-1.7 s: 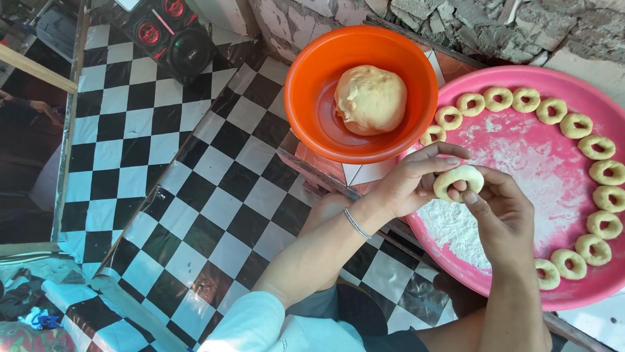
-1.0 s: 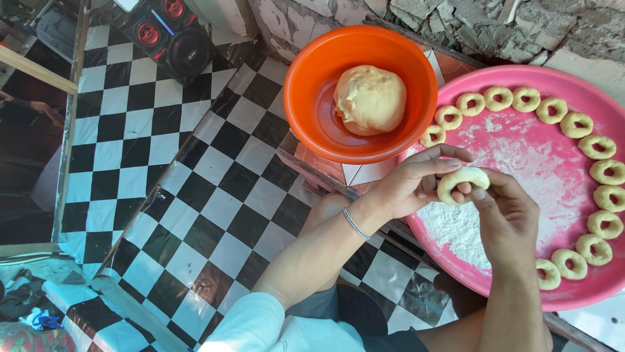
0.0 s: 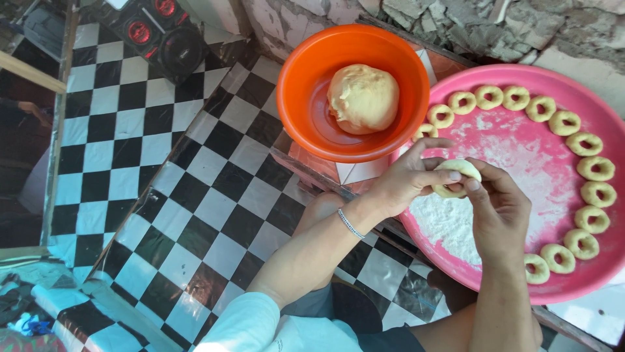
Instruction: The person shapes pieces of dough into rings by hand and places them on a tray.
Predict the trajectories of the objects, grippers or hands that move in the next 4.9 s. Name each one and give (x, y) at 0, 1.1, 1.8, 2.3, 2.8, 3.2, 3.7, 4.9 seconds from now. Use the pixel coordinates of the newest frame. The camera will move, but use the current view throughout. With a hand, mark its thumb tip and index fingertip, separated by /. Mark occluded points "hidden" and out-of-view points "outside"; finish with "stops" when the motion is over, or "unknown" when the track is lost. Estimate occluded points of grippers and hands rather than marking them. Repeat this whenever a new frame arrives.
dough ring: (456, 177) (459, 177) (456, 144) (452, 143) (446, 142) (448, 143) stops
left hand: (454, 174)/(453, 145) (447, 156)/(434, 126) (422, 131)/(419, 118) (416, 130)/(416, 119) (410, 123)/(401, 106) (356, 115)/(363, 93) (332, 93)/(332, 91) (351, 103)/(348, 96)
right hand: (468, 180)/(470, 161) (469, 173)/(468, 159) (475, 138)/(472, 130) (460, 148)/(449, 147) (453, 149)/(444, 145) (420, 141)/(411, 128) (378, 116)/(365, 92) (350, 114)/(348, 73)

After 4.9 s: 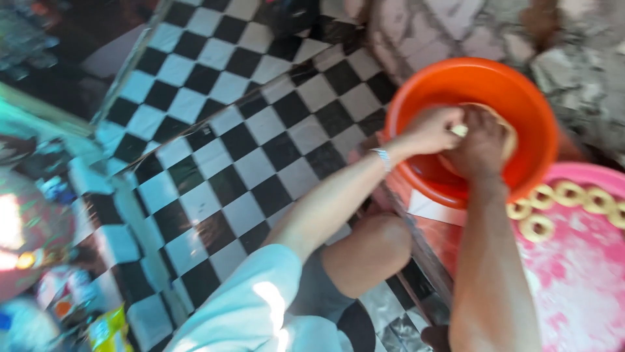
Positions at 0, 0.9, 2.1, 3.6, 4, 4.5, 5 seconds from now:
small piece of dough: (458, 130) hidden (467, 128) (449, 128) (463, 141) (542, 235) (541, 280)
left hand: (458, 140)/(457, 131) (471, 113)/(448, 143) (469, 131)/(465, 130) (454, 134)/(451, 136) (468, 144)/(474, 142) (539, 224)/(539, 201) (553, 234)/(569, 243)
right hand: (443, 147)/(464, 108) (435, 147)/(456, 107) (457, 122)/(460, 108) (450, 133)/(449, 111) (451, 128)/(456, 109) (560, 244)/(574, 212) outside/(586, 256)

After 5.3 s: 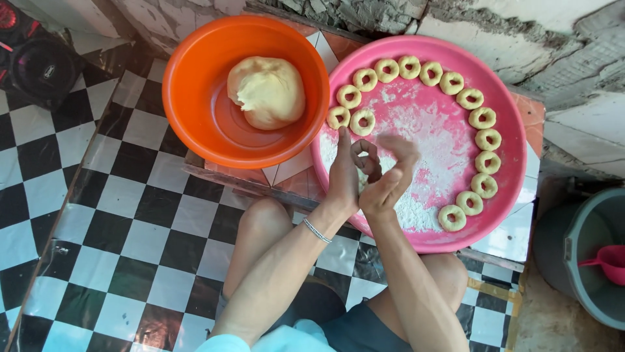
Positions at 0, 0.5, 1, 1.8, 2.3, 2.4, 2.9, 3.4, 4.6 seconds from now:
left hand: (334, 129)/(372, 153) (322, 132)/(365, 151) (339, 136)/(376, 144) (329, 138)/(371, 145) (337, 136)/(375, 132) (344, 144)/(369, 130) (318, 135)/(366, 144) (318, 134)/(368, 154) (331, 137)/(367, 144)
right hand: (401, 177)/(381, 141) (395, 169)/(373, 140) (402, 154)/(400, 133) (407, 145)/(404, 130) (427, 151)/(383, 146) (408, 144)/(381, 131) (421, 168)/(362, 175) (403, 172)/(374, 142) (401, 146)/(380, 135)

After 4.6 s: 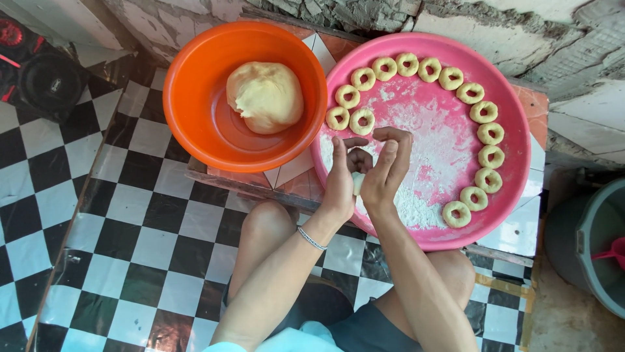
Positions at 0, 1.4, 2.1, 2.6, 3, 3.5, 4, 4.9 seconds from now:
small piece of dough: (357, 183) (366, 193) (363, 192) (355, 189) (358, 187) (361, 185) (353, 186) (368, 197)
left hand: (329, 138)/(366, 143) (319, 141)/(367, 146) (333, 140)/(373, 144) (319, 135)/(366, 145) (326, 140)/(374, 149) (343, 141)/(375, 156) (319, 136)/(365, 144) (343, 138)/(382, 144)
right hand: (397, 144)/(377, 133) (413, 145)/(374, 143) (418, 152)/(369, 157) (384, 171)/(348, 176) (392, 156)/(383, 133) (397, 156)/(362, 153) (389, 171)/(352, 177) (418, 167)/(371, 171)

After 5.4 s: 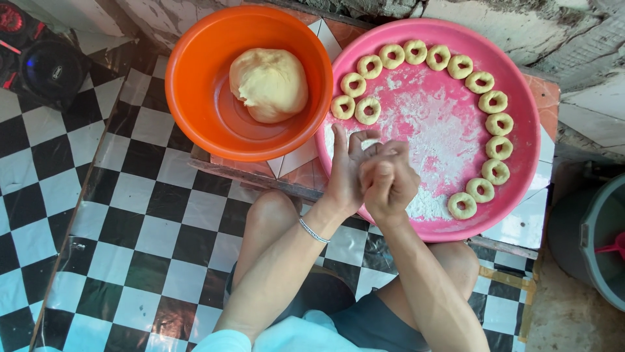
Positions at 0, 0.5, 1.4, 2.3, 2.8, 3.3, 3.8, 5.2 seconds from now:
small piece of dough: (372, 178) (370, 170) (361, 170) hidden hidden (250, 94) (292, 116) (366, 172)
left hand: (330, 126)/(374, 135) (362, 129)/(383, 146) (336, 129)/(374, 137) (269, 109)/(258, 108) (253, 98)/(258, 88) (256, 81)/(249, 82) (289, 79)/(289, 91) (338, 125)/(366, 144)
right hand: (386, 166)/(361, 182) (400, 134)/(401, 112) (392, 150)/(383, 122) (270, 123)/(241, 79) (259, 98)/(241, 68) (256, 94)/(249, 59) (308, 97)/(296, 75) (385, 131)/(397, 118)

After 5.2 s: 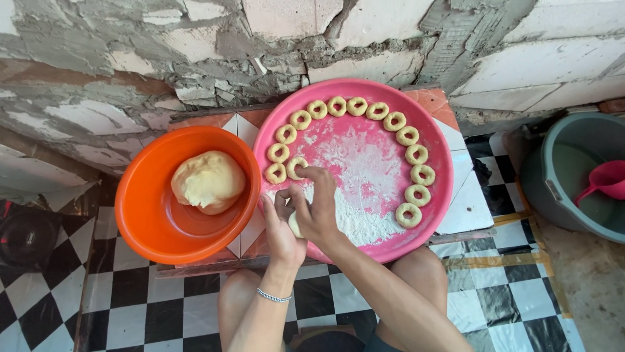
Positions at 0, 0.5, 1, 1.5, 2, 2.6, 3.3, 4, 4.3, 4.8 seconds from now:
small piece of dough: (296, 224) (300, 226) (290, 229) (289, 228) (304, 229) (303, 235) hidden hidden (289, 229) (289, 227)
left hand: (260, 195)/(291, 200) (259, 192)/(291, 199) (247, 196)/(284, 190) (247, 201)/(284, 199) (263, 197)/(297, 193) (257, 195)/(292, 192) (265, 197)/(297, 197) (268, 192)/(291, 210) (259, 193)/(289, 200) (259, 192)/(289, 200)
right hand: (293, 186)/(298, 173) (311, 190)/(284, 193) (293, 215)/(276, 208) (284, 193)/(284, 181) (315, 186)/(295, 199) (320, 195)/(289, 207) (290, 204)/(281, 207) (253, 270)/(261, 256) (278, 320)/(272, 308) (284, 319)/(293, 307)

